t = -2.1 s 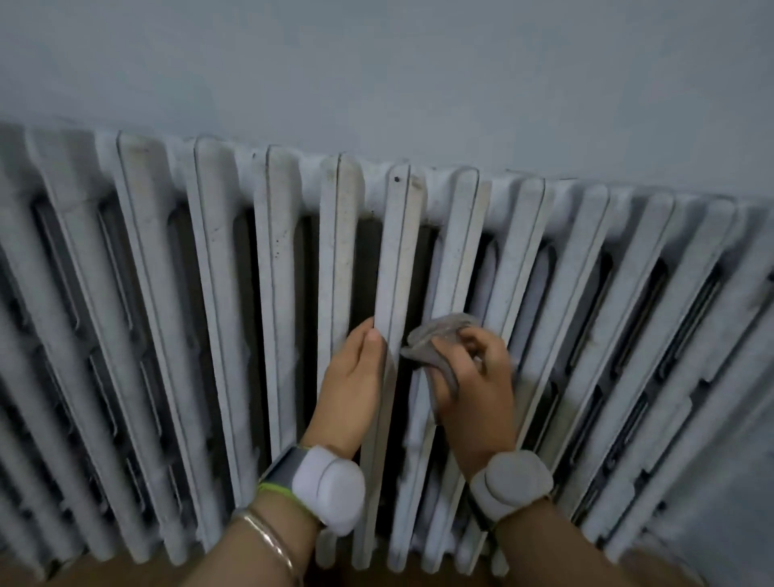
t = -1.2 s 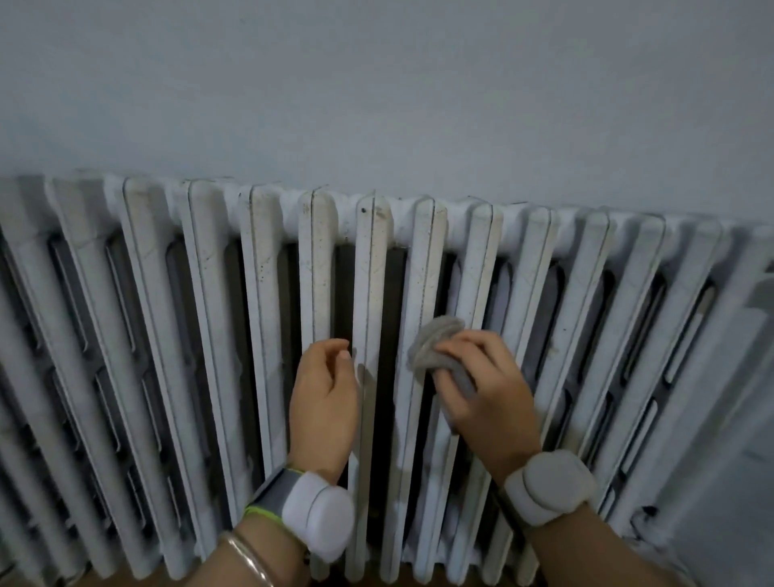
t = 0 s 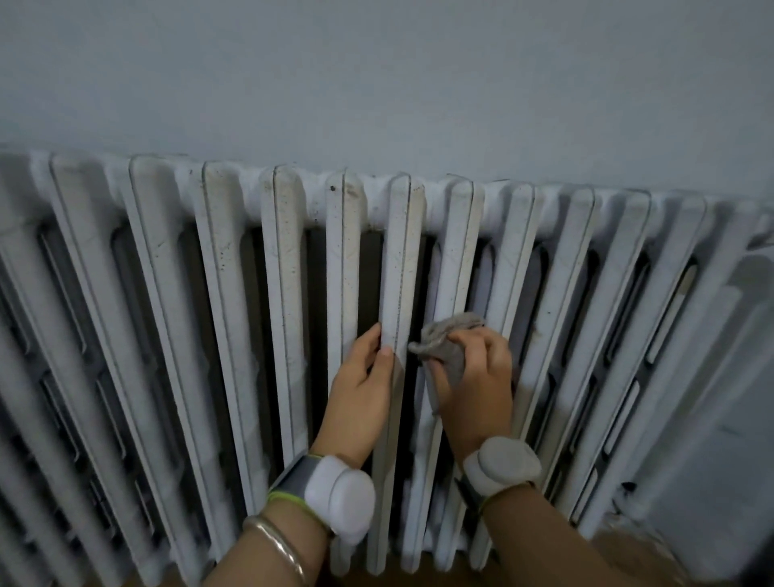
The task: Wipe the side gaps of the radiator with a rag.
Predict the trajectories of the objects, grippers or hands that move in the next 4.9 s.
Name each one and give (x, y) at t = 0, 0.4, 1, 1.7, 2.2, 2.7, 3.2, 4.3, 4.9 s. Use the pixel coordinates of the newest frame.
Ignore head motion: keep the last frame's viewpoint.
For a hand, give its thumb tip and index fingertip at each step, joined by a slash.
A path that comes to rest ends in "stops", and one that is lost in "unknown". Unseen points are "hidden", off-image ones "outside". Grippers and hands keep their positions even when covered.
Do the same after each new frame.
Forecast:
grey cloth rag: (443, 341) (444, 388) (450, 286) (449, 386) (514, 260) (494, 314) (480, 381) (497, 318) (480, 416)
left hand: (389, 342)/(381, 313) (387, 345)/(380, 315) (385, 338)/(382, 317) (377, 333)/(375, 315) (447, 340)/(434, 311) (439, 329)/(432, 312) (436, 327)/(428, 314) (435, 322)/(452, 325) (443, 324)/(433, 308)
right hand: (429, 356)/(450, 334) (454, 403)/(449, 393) (452, 304)/(459, 283) (455, 402)/(450, 391) (515, 279)/(523, 256) (495, 331)/(501, 312) (486, 401)/(489, 382) (498, 337)/(502, 315) (488, 427)/(484, 416)

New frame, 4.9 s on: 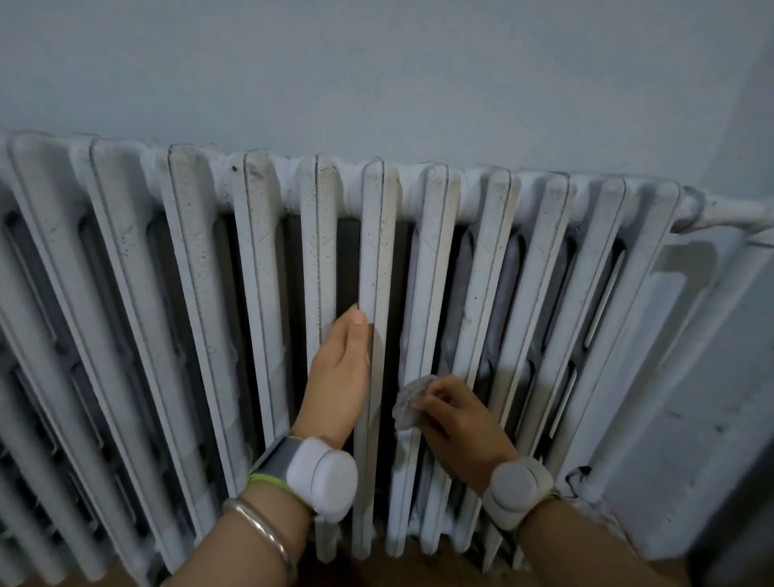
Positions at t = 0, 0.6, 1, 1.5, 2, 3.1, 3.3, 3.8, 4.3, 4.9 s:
grey cloth rag: (414, 403) (488, 246) (475, 300) (458, 376) (500, 266) (475, 383) (536, 310) (535, 269) (515, 342) (549, 317)
left hand: (359, 310)/(358, 294) (407, 332)/(402, 304) (413, 332)/(409, 313) (411, 334)/(408, 313) (410, 333)/(408, 314) (428, 333)/(418, 302) (456, 343)/(457, 307) (470, 343)/(460, 315) (473, 342)/(461, 315) (472, 337)/(464, 314)
right hand: (421, 414)/(417, 403) (490, 267)/(496, 248) (469, 314)/(479, 297) (461, 392)/(462, 381) (504, 278)/(515, 261) (480, 391)/(483, 382) (534, 318)/(548, 302) (534, 283)/(542, 272) (518, 363)/(523, 349) (547, 325)/(556, 312)

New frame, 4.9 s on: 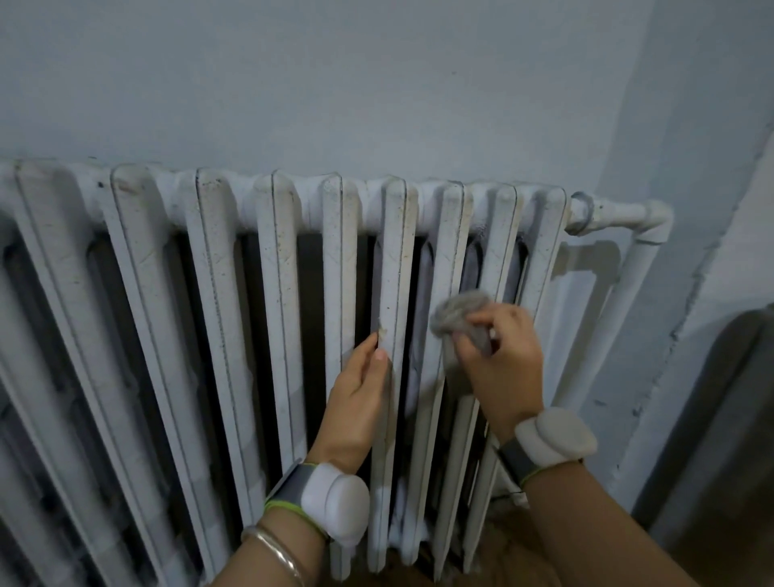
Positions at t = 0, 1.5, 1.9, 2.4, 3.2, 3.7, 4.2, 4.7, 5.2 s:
grey cloth rag: (460, 322) (514, 275) (499, 283) (482, 354) (503, 265) (479, 359) (525, 324) (542, 274) (508, 381)
left hand: (383, 347)/(380, 324) (421, 359)/(416, 327) (437, 357)/(428, 328) stops
right hand: (458, 330)/(466, 316) (516, 282)/(532, 267) (495, 294)/(508, 282) (477, 363)/(491, 349) (506, 274)/(516, 261) (477, 368)/(486, 354) (527, 327)/(539, 314) (540, 289)/(548, 279) (507, 393)/(513, 380)

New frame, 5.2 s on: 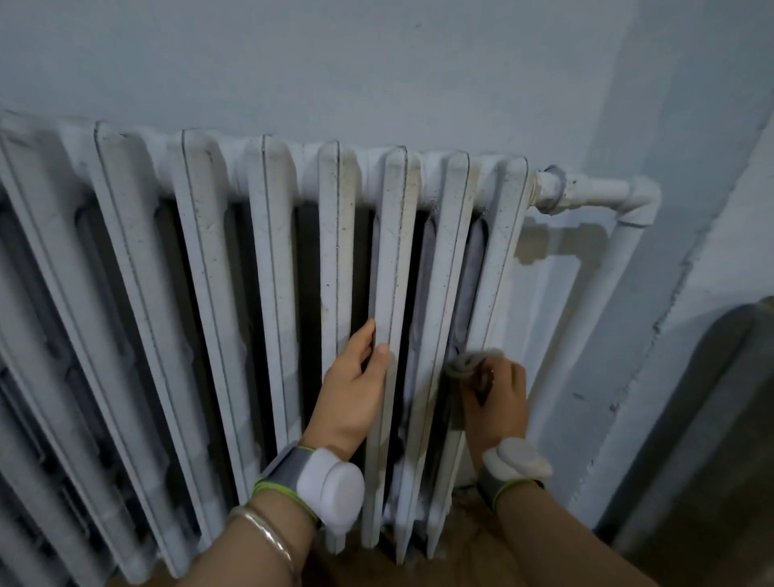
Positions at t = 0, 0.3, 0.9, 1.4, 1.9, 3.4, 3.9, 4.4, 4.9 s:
grey cloth rag: (467, 369) (462, 411) (508, 253) (473, 369) (469, 420) (433, 356) (437, 329) (422, 420) (406, 328)
left hand: (385, 341)/(372, 312) (385, 341)/(372, 311) (382, 343)/(370, 313) (383, 343)/(372, 313) (383, 343)/(371, 313) (377, 345)/(374, 321) (377, 346)/(374, 322) (379, 347)/(376, 325) (312, 343)/(319, 320)
right hand: (465, 381)/(472, 368) (466, 413)/(468, 409) (519, 250)/(531, 250) (459, 370)/(479, 361) (461, 417)/(475, 425) (433, 363)/(449, 354) (428, 341)/(446, 327) (415, 426)/(427, 416) (405, 331)/(420, 316)

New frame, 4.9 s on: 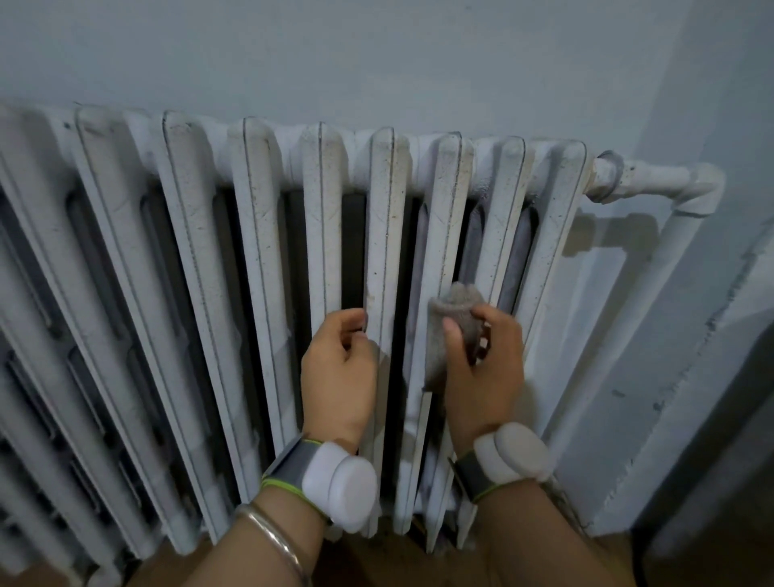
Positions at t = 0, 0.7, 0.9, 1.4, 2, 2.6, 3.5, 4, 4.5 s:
grey cloth rag: (453, 317) (421, 372) (418, 394) (426, 354) (432, 326) (417, 415) (380, 311) (373, 396) (384, 313)
left hand: (358, 331)/(365, 309) (371, 346)/(367, 312) (375, 351)/(366, 317) (366, 337)/(368, 314) (362, 330)/(368, 313) (356, 342)/(362, 322) (312, 345)/(311, 317) (317, 347)/(313, 316) (313, 342)/(312, 315)
right hand: (453, 321)/(469, 306) (422, 386)/(429, 375) (417, 404)/(425, 394) (426, 360)/(442, 349) (422, 331)/(444, 321) (407, 416)/(424, 413) (368, 314)/(391, 303) (351, 395)/(379, 391) (373, 316)/(399, 306)

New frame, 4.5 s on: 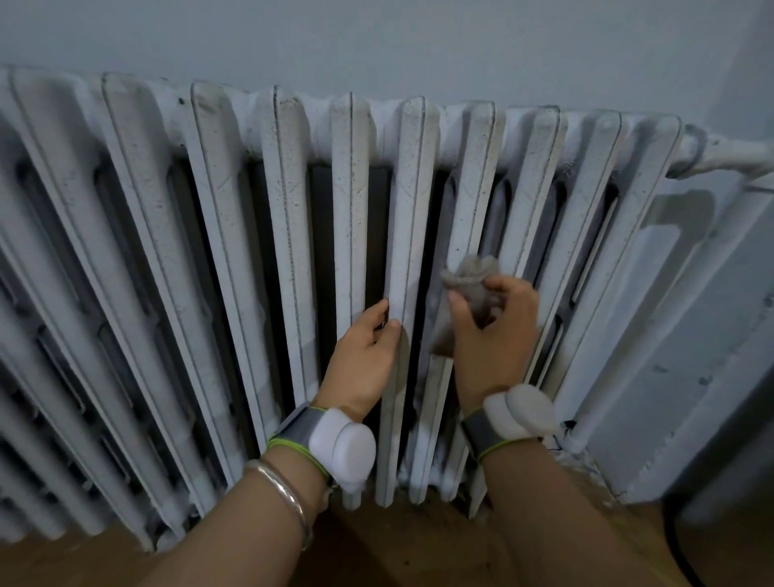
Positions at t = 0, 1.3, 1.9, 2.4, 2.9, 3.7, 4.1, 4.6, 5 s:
grey cloth rag: (468, 288) (438, 309) (400, 308) (393, 385) (402, 289) (392, 398) (375, 305) (350, 328) (343, 393)
left hand: (396, 317)/(387, 291) (317, 331)/(327, 316) (332, 334)/(333, 294) (339, 338)/(333, 295) (336, 339)/(337, 299) (304, 338)/(323, 311) (247, 339)/(260, 305) (283, 318)/(288, 290) (281, 319)/(285, 288)
right hand: (457, 292)/(484, 281) (428, 312)/(452, 303) (396, 319)/(408, 302) (393, 390)/(397, 378) (393, 295)/(413, 279) (394, 399)/(405, 393) (366, 305)/(393, 294) (346, 342)/(353, 323) (340, 395)/(353, 383)

